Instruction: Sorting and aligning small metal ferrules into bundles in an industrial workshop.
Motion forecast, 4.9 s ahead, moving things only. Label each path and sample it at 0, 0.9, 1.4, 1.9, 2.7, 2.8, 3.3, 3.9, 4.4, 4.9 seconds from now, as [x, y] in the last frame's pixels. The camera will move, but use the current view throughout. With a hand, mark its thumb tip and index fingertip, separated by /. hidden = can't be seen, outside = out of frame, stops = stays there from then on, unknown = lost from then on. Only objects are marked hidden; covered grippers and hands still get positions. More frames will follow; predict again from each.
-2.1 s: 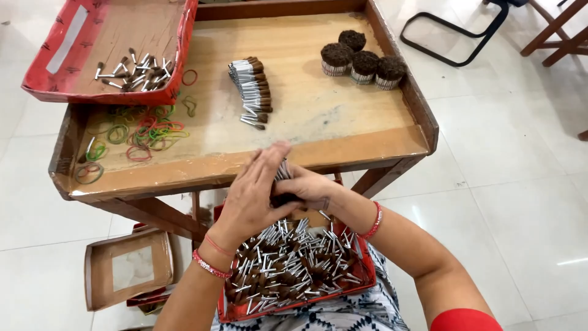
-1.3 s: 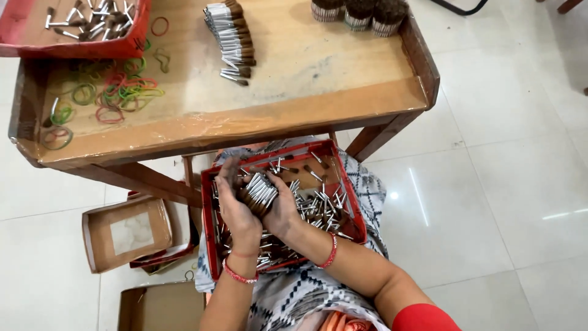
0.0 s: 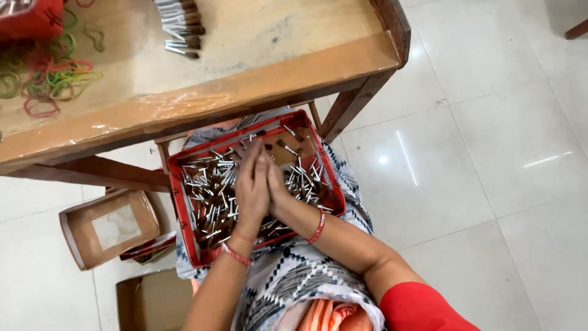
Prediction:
left hand: [258, 159]/[257, 141] [217, 158]/[225, 138] [270, 164]/[268, 146] [267, 155]/[263, 135] [266, 157]/[266, 138] [255, 145]/[254, 129] [264, 152]/[263, 136] [253, 141]/[249, 124] [256, 140]/[251, 123] [262, 148]/[259, 132]

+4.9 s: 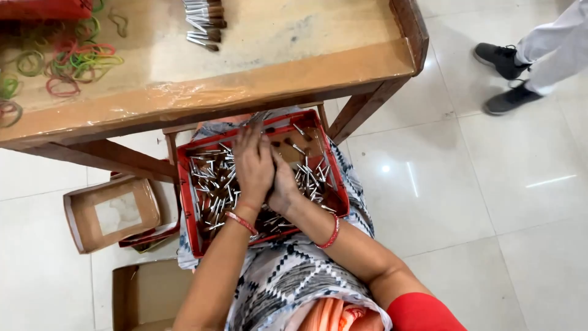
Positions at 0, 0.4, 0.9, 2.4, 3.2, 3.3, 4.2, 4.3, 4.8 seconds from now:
bundle of brown brush heads with silver ferrules: hidden hidden hidden hidden [275, 163] [275, 161] [265, 171] [263, 173] [259, 173]
left hand: [274, 147]/[272, 130] [279, 148]/[274, 128] [269, 144]/[264, 128] [279, 147]/[276, 130] [252, 182]/[246, 173] [259, 187]/[251, 178] [242, 182]/[239, 173] [232, 173]/[231, 158] [215, 170]/[221, 147]
right hand: [279, 146]/[256, 140] [284, 149]/[263, 143] [283, 146]/[260, 140] [281, 146]/[259, 139] [292, 139]/[266, 137] [292, 139]/[268, 138] [288, 142]/[260, 149] [289, 144]/[258, 151] [289, 145]/[253, 153]

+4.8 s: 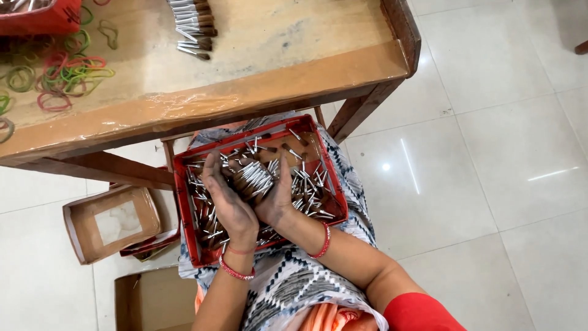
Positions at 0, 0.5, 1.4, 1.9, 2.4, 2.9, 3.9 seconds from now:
left hand: [207, 178]/[213, 155] [223, 190]/[216, 173] [244, 201]/[241, 200] [244, 198]/[235, 191] [203, 173]/[210, 152] [274, 166]/[274, 145] [264, 167]/[264, 147]
right hand: [281, 151]/[245, 159] [277, 154]/[245, 158] [280, 150]/[249, 154] [268, 153]/[247, 158] [258, 164]/[241, 167] [274, 159]/[253, 152] [266, 153]/[251, 149]

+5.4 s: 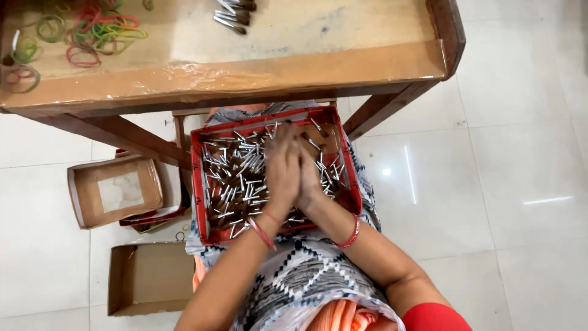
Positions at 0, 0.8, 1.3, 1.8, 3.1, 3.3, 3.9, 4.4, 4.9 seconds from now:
left hand: [282, 132]/[280, 115] [294, 132]/[289, 114] [292, 134]/[289, 116] [300, 136]/[299, 120] [302, 143]/[302, 127] [301, 135]/[299, 118] [311, 135]/[308, 117] [306, 138]/[306, 119] [295, 137]/[294, 119]
right hand: [303, 144]/[284, 139] [313, 142]/[293, 134] [305, 144]/[284, 141] [304, 141]/[285, 134] [305, 137]/[283, 129] [305, 129]/[283, 121] [306, 123]/[285, 113] [310, 130]/[290, 121] [307, 137]/[287, 127]

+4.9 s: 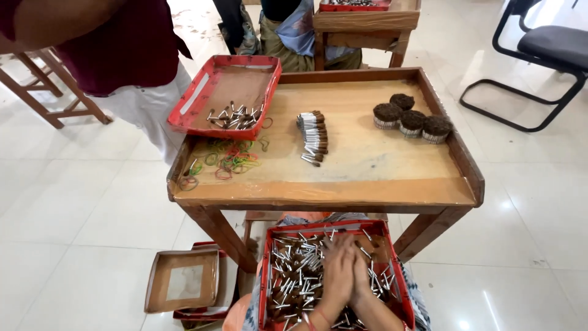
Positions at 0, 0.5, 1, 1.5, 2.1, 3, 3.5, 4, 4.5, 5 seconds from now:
left hand: [344, 245]/[343, 231] [346, 238]/[346, 223] [354, 246]/[354, 234] [358, 254]/[359, 241] [351, 241]/[351, 231] [345, 242]/[344, 227] [344, 236]/[343, 222] [351, 242]/[352, 228] [354, 249]/[358, 241] [358, 252]/[360, 240]
right hand: [355, 248]/[338, 240] [353, 247]/[332, 246] [356, 248]/[340, 244] [356, 247]/[338, 243] [354, 245]/[334, 242] [355, 247]/[336, 241] [353, 245]/[332, 247] [351, 245]/[336, 244] [364, 238]/[338, 241] [364, 238]/[338, 235]

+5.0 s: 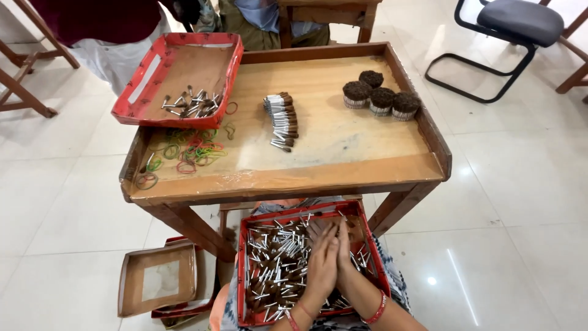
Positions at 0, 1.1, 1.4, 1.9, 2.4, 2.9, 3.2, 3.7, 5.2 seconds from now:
left hand: [330, 237]/[332, 225] [316, 246]/[320, 232] [323, 240]/[325, 229] [329, 242]/[330, 228] [309, 235]/[312, 219] [321, 231]/[321, 216] [328, 230]/[326, 213] [349, 233]/[349, 218] [325, 233]/[326, 216]
right hand: [335, 222]/[310, 221] [326, 227]/[309, 229] [329, 226]/[306, 231] [329, 226]/[308, 234] [332, 231]/[310, 233] [344, 227]/[319, 230] [353, 228]/[331, 229] [362, 235]/[344, 226] [340, 225]/[317, 226]

